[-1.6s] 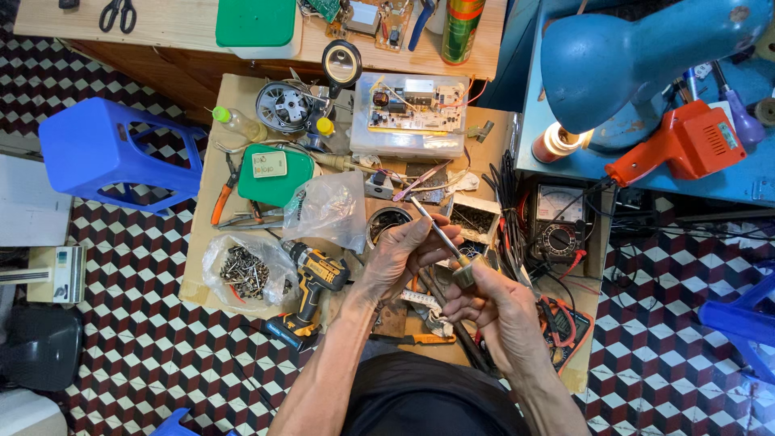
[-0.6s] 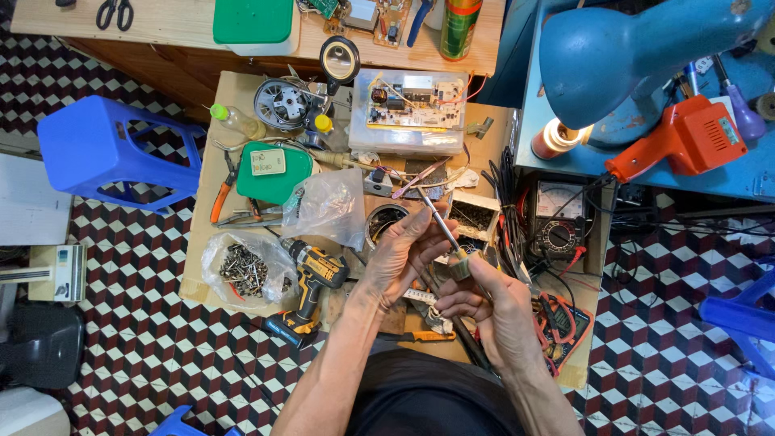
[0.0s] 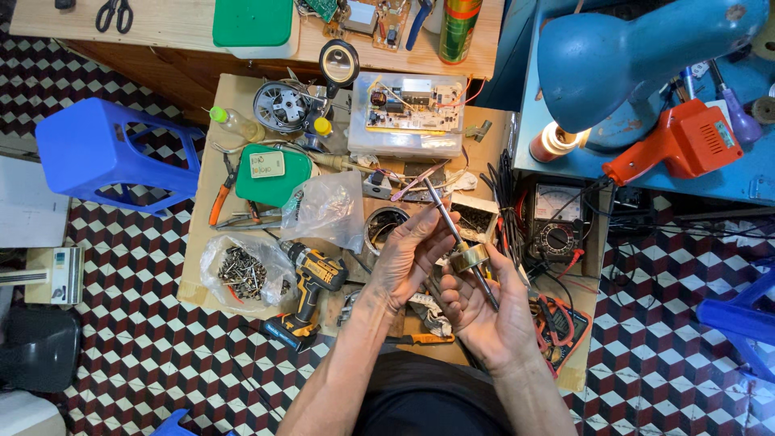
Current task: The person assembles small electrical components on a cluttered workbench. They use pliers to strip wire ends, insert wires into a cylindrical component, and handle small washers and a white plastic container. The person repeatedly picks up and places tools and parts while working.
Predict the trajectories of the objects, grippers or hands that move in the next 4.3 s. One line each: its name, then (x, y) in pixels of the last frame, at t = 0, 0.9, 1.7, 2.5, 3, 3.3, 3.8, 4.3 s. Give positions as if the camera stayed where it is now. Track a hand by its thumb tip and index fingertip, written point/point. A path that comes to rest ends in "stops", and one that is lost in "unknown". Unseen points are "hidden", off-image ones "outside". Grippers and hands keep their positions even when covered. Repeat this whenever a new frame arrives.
metal motor rotor with shaft: (466, 254) (487, 222) (495, 211) (478, 244) (478, 253) (466, 263) (476, 308) (509, 381)
left hand: (430, 217)/(442, 204) (457, 177)/(474, 187) (466, 172)/(479, 179) (444, 200)/(455, 202) (420, 213)/(424, 217) (431, 221)/(445, 209) (436, 280)/(446, 259) (420, 284)/(417, 287)
right hand: (496, 248)/(453, 264) (496, 226)/(477, 240) (519, 205)/(487, 229) (508, 237)/(471, 253) (502, 251)/(469, 264) (487, 269)/(459, 271) (474, 323)/(478, 312) (510, 370)/(509, 360)

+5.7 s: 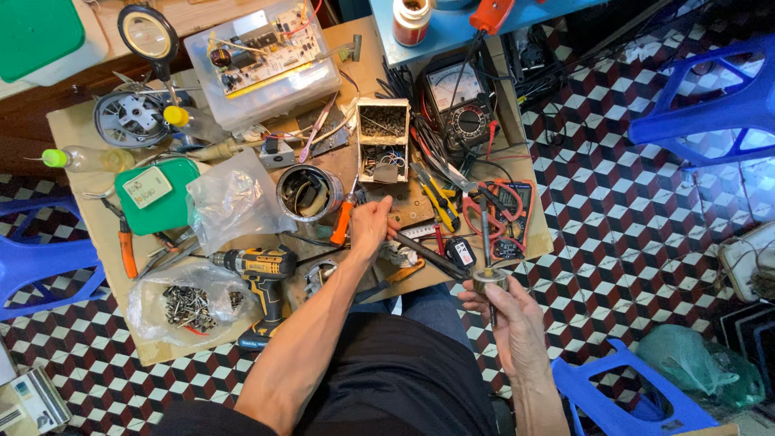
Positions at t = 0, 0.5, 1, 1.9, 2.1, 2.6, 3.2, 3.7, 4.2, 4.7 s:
metal motor rotor with shaft: (488, 275) (387, 251) (359, 179) (368, 136) (368, 145) (366, 167) stops
small white flip-top bottle with red label: (412, 18) (412, 18) (412, 18) (415, 33) (427, 108) (436, 152) (437, 167) (446, 162) (441, 158) (425, 150)
handful of small washers: hidden hidden hidden hidden hidden hidden hidden (426, 174) (421, 169) (404, 160)
left hand: (389, 198)/(394, 213) (375, 236)/(386, 237) (366, 181)/(359, 170) (367, 125)/(355, 111) (402, 101)/(408, 90) (402, 145)/(425, 129) (401, 138)/(444, 127) (408, 141)/(447, 123) (402, 138)/(441, 118) (376, 130)/(412, 110)
right hand: (495, 285)/(480, 276) (388, 262)/(395, 242) (487, 84)/(510, 36) (397, 49)/(409, 24) (404, 122)/(414, 92) (466, 141)/(442, 132) (441, 180)/(433, 161) (443, 183)/(455, 146) (444, 180)/(455, 144) (425, 175)/(412, 152)

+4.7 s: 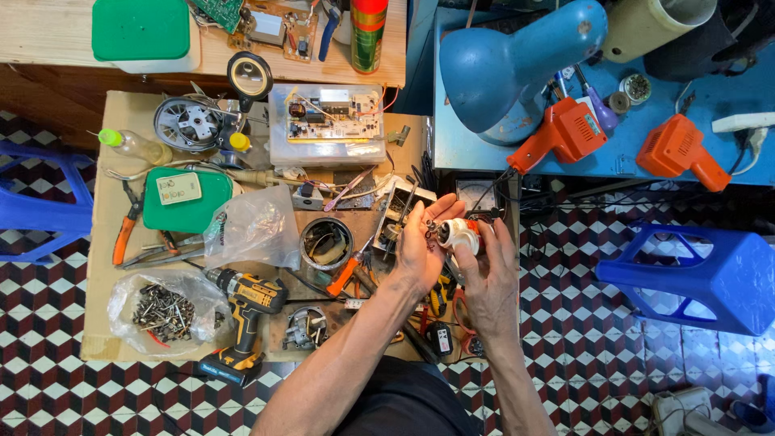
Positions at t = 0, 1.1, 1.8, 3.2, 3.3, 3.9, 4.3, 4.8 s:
small white flip-top bottle with red label: (463, 236) (472, 149) (467, 140) (467, 141) (468, 142) (456, 168) (433, 180) (413, 183)
handful of small washers: (432, 235) (411, 187) (416, 190) (414, 175) (413, 175) (413, 169) (397, 164) (381, 161)
left hand: (417, 204)/(451, 198) (393, 157)/(423, 147) (403, 160)/(435, 150) (393, 145)/(425, 132) (393, 144)/(424, 132) (389, 140)/(425, 130) (361, 137)/(411, 138) (345, 140)/(397, 139)
right hand: (457, 256)/(453, 235) (448, 149)/(479, 137) (423, 179)/(429, 171) (481, 127)/(498, 149) (485, 122)/(493, 140) (480, 166)/(481, 174) (446, 194)/(450, 201) (420, 196)/(421, 205)

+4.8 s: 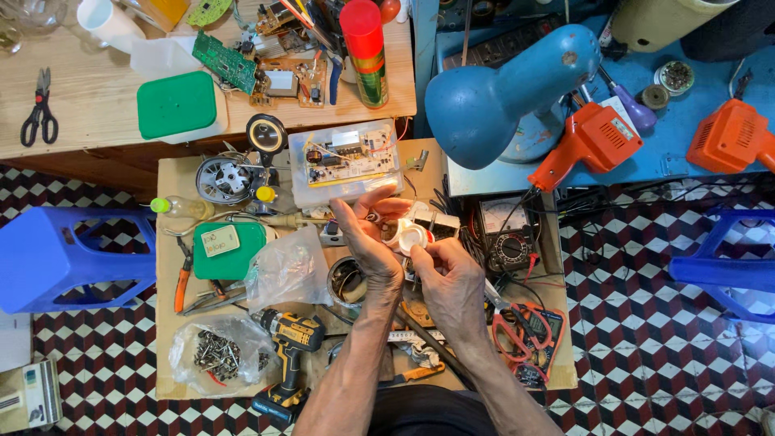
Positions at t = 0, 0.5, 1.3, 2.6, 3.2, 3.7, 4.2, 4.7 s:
metal motor rotor with shaft: (411, 264) (411, 264) (411, 264) (408, 351) (400, 359) (403, 365) (405, 356) (412, 366)
small white flip-top bottle with red label: (407, 237) (409, 229) (483, 179) stops
left hand: (333, 206)/(389, 191) (339, 208)/(396, 179) (451, 192)/(447, 168) (416, 368)/(402, 337) (407, 381)/(397, 344) (411, 387)/(399, 360) (403, 380)/(407, 340) (399, 356)/(419, 361)
right hand: (414, 250)/(419, 257) (430, 241)/(427, 253) (523, 185)/(514, 183) (471, 292)/(468, 292) (475, 316)/(469, 310) (490, 335)/(485, 319) (484, 337)/(480, 330) (478, 341)/(470, 331)

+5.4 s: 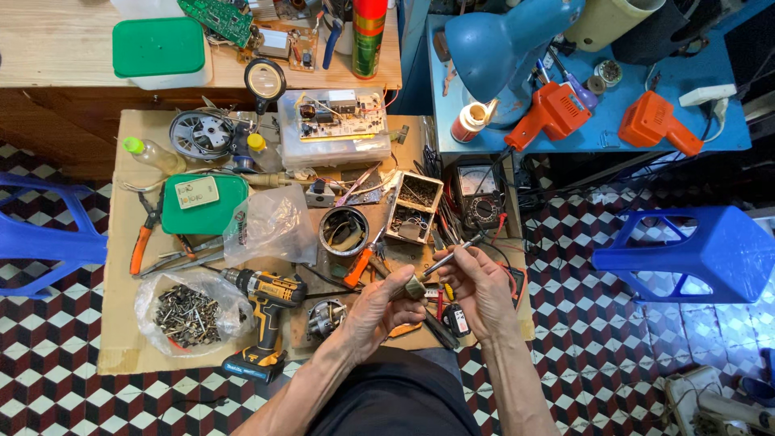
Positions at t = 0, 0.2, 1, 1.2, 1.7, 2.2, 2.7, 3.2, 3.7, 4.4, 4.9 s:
metal motor rotor with shaft: (418, 282) (416, 278) (425, 280) (429, 280) (438, 284) (436, 285) (428, 278) (411, 269) (359, 277) (389, 269) (384, 280)
left hand: (404, 267)/(421, 286) (409, 273)/(420, 264) (433, 297)/(427, 256) (436, 300)/(432, 259) (446, 302)/(439, 261) (450, 307)/(435, 263) (425, 281)/(433, 263) (420, 286)/(418, 257) (360, 267)/(360, 262) (389, 276)/(391, 265) (389, 281)/(387, 280)
right hand: (463, 249)/(453, 250) (465, 259)/(456, 246) (479, 252)/(471, 250) (476, 253)/(468, 253) (471, 255)/(462, 251) (444, 260)/(443, 247) (463, 253)/(452, 249) (426, 272)/(412, 274) (433, 285)/(434, 279) (423, 280)/(429, 276) (428, 268)/(425, 266)

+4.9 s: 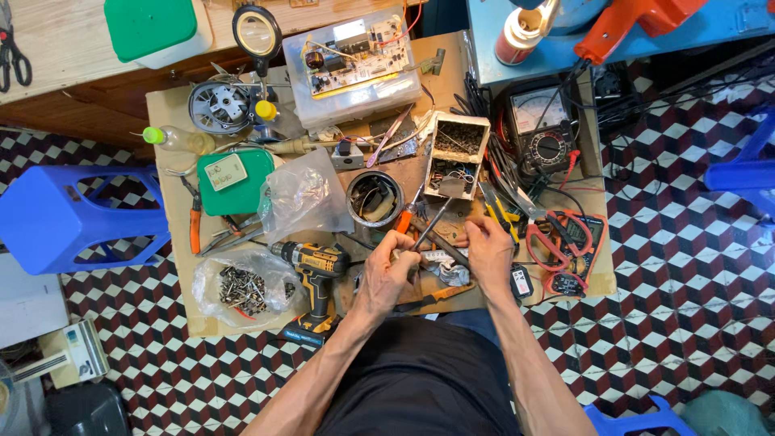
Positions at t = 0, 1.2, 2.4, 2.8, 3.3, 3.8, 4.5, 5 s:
metal motor rotor with shaft: (409, 252) (425, 254) (435, 260) (443, 262) (448, 255) (432, 246) (440, 248) (443, 262)
left hand: (414, 253)/(414, 250) (426, 263)/(416, 253) (441, 266)/(434, 256) (452, 278)/(440, 238) (451, 274)/(445, 225) (456, 250)/(447, 231) (419, 243)/(435, 231) (420, 250)/(435, 237)
right hand: (469, 223)/(466, 219) (487, 235)/(488, 223) (481, 246)/(472, 241) (454, 264)/(451, 252) (453, 256)/(457, 241) (447, 278)/(461, 243) (440, 280)/(454, 241) (468, 256)/(449, 252)

